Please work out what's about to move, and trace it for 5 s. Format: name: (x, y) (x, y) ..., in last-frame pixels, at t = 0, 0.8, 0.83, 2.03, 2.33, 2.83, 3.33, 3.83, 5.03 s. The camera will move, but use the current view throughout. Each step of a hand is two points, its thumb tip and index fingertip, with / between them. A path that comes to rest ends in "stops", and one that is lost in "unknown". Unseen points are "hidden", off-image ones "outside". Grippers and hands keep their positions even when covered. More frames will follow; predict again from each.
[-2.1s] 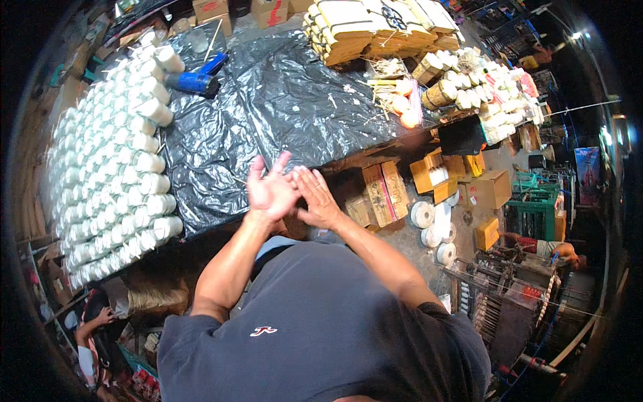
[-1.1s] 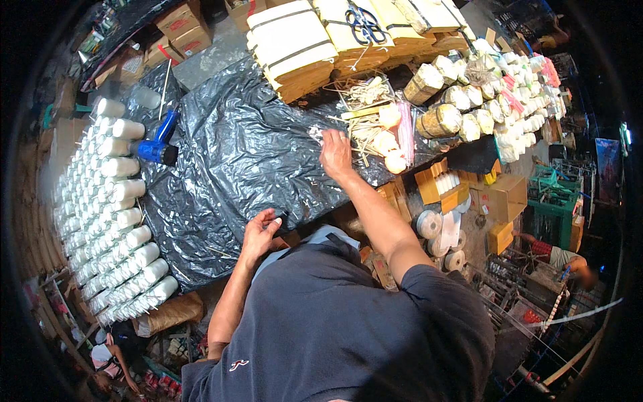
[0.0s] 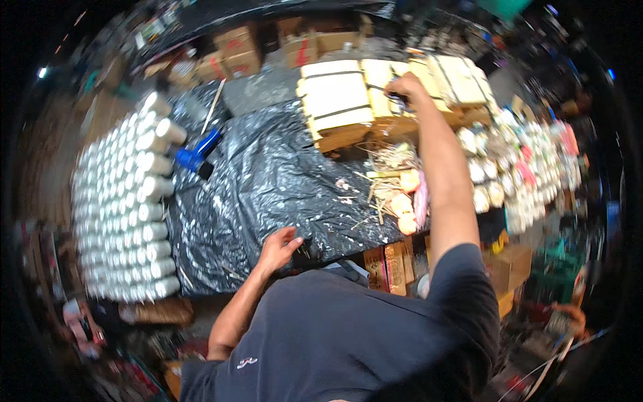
blue-handled scissors: (398, 98) (326, 212) (329, 214) (377, 166) (381, 166) (422, 173) (483, 161) stops
clear plastic tray of sticks: (393, 158) (393, 158) (393, 158) (387, 158) (389, 159) (429, 161) (480, 151) stops
left hand: (298, 241)/(292, 229) (323, 204)/(329, 201) (328, 204)/(333, 201) (361, 170)/(364, 160) (363, 173)/(365, 158) (404, 181)/(405, 159) (483, 187)/(461, 161) (332, 198)/(322, 178) (370, 204)/(371, 199)
right hand: (382, 92)/(394, 90) (322, 231)/(334, 205) (326, 228)/(338, 206) (376, 168)/(391, 167) (379, 168)/(393, 165) (420, 178)/(433, 168) (485, 162)/(484, 152) (492, 155)/(502, 152) (387, 217)/(386, 207)

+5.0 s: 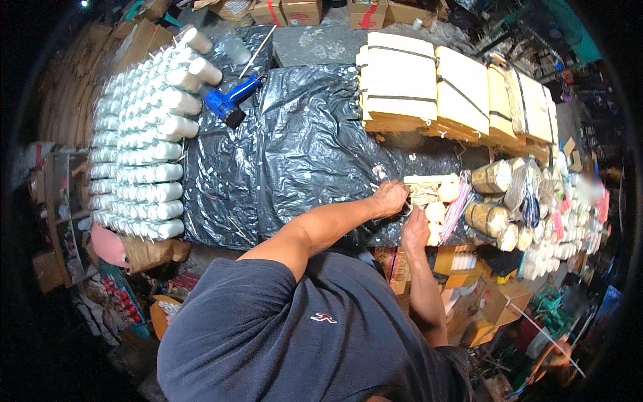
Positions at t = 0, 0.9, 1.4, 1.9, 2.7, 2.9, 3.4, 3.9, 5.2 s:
yellow grooved mold half: (401, 76) (398, 72) (321, 156) (292, 211) (297, 187) (298, 188) (296, 180) (312, 181) (297, 184)
yellow grooved mold half: hidden (395, 82) (323, 160) (299, 211) (302, 201) (305, 201) (292, 177) (301, 171) (285, 179)
black rubber band: (402, 51) (402, 50) (324, 122) (320, 170) hidden hidden hidden hidden hidden
black rubber band: (401, 98) (398, 88) (318, 193) (270, 240) (299, 201) (303, 200) (302, 205) (314, 211) (360, 200)
left hand: (401, 199)/(404, 193) (374, 75)/(363, 80) (301, 182)/(309, 152) (272, 223)/(285, 190) (286, 184)/(296, 182) (295, 186)/(302, 183) (307, 182)/(304, 179) (312, 184)/(300, 174) (290, 178)/(284, 169)
right hand: (413, 219)/(416, 207) (413, 100)/(411, 115) (376, 160)/(386, 132) (361, 144)/(358, 148) (340, 201)/(334, 197) (341, 201)/(344, 196) (301, 221)/(309, 197) (310, 221)/(315, 220) (341, 224)/(354, 198)

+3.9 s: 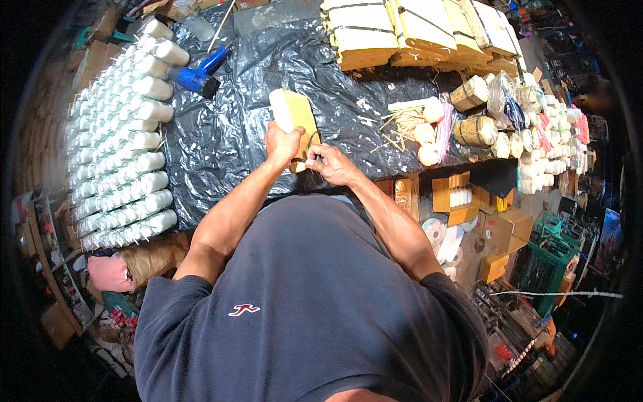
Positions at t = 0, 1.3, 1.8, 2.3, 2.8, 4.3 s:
yellow grooved mold half: (299, 126) (286, 130) (301, 136) (307, 141) (306, 138) (353, 126)
yellow grooved mold half: (285, 123) (272, 131) (295, 142) (298, 146) (292, 147) (284, 149)
black rubber band: (310, 147) (353, 128) (353, 128) (353, 128) (353, 128) hidden
left hand: (299, 131)/(284, 127) (277, 128)/(269, 122) (278, 107)/(294, 125) (302, 144)/(290, 119) (296, 145)/(285, 117) (250, 151)/(248, 148)
right hand: (307, 165)/(312, 163) (338, 162)/(344, 135) (307, 161)/(315, 140) (309, 158)/(305, 130) (312, 157)/(300, 127) (344, 125)/(347, 112)

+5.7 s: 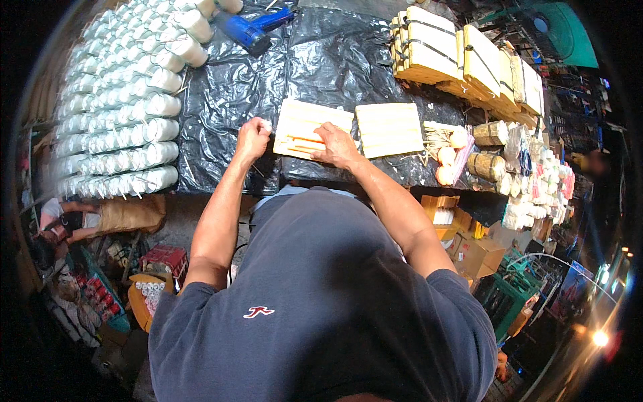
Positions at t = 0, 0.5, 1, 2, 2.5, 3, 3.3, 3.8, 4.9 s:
yellow grooved mold half: (313, 131) (314, 131) (314, 131) (314, 131) (314, 134) (314, 136) (312, 135) (310, 137) (279, 84)
pale orange taper candle: hidden hidden hidden hidden hidden hidden hidden (308, 151) (288, 85)
pair of pale orange taper candles: hidden hidden hidden hidden (332, 135) (336, 140) (337, 140) (341, 139) (335, 114)
left hand: (267, 131)/(267, 129) (275, 138)/(272, 137) (280, 143)/(273, 145) (276, 138)/(276, 142) (323, 122)/(326, 108) (331, 132)/(340, 110) (333, 129)/(341, 111) (333, 130)/(338, 112) (277, 80)/(268, 72)
right hand: (313, 156)/(316, 133) (322, 160)/(322, 135) (319, 162)/(321, 134) (320, 162)/(322, 138) (340, 151)/(353, 146) (335, 154)/(346, 152) (334, 154)/(343, 151) (335, 156)/(342, 149) (328, 126)/(347, 120)

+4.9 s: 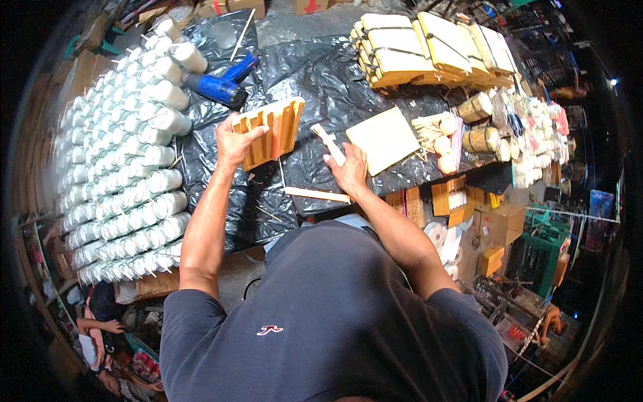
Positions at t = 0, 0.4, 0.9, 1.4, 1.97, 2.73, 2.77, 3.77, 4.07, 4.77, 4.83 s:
yellow grooved mold half: (268, 133) (274, 143) (275, 140) (253, 140) (270, 106) (289, 115) (288, 114) (298, 92) stops
pale orange taper candle: (316, 195) (316, 195) (316, 195) (316, 195) (316, 195) (316, 195) (316, 195) (301, 187) (298, 195) (215, 185) (214, 184)
pale orange taper candle: (277, 131) (277, 143) (283, 152) (315, 168) (315, 178) (315, 178) (315, 178) (300, 180) (303, 191) (223, 179) (223, 178)
pair of pale orange taper candles: (330, 145) (333, 150) (333, 150) (333, 150) (333, 150) (333, 150) (333, 150) (300, 169) (303, 187) (227, 178) (226, 177)
left hand: (265, 129)/(254, 123) (269, 145)/(255, 132) (269, 150)/(266, 139) (237, 133)/(231, 125) (241, 113)/(238, 110) (276, 141)/(264, 126) (277, 138)/(264, 124) (293, 180)/(288, 184) (303, 185)/(301, 181) (245, 190)/(221, 186) (246, 190)/(223, 185)
right hand: (325, 156)/(340, 144) (267, 128)/(285, 114) (279, 140)/(287, 115) (333, 181)/(326, 165) (310, 127)/(304, 124) (309, 81)/(310, 84) (316, 79)/(317, 81) (316, 197)/(313, 163) (300, 195)/(301, 173) (267, 206)/(267, 192) (281, 207)/(281, 193)

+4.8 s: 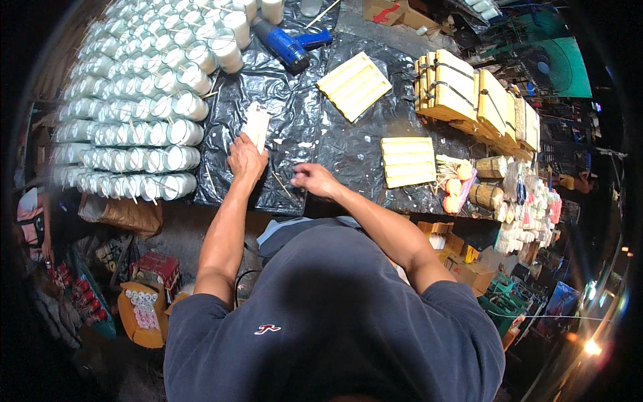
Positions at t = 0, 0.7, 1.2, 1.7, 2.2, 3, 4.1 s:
yellow grooved mold half: (408, 162) (417, 161) (436, 134) (374, 88) (362, 84) (410, 148) (420, 164)
yellow grooved mold half: (355, 86) (355, 86) (355, 86) (353, 95) (341, 90) (360, 143) (382, 151)
left hand: (265, 153)/(244, 138) (362, 173)/(372, 152) (384, 142)/(381, 129) (332, 95)/(321, 90) (316, 90)/(309, 85) (343, 160)/(342, 142) (352, 159)/(357, 143)
right hand: (293, 183)/(296, 171) (405, 175)/(400, 175) (405, 157)/(399, 157) (356, 105)/(359, 105) (343, 100)/(346, 100) (386, 175)/(385, 173) (385, 151)/(384, 154)

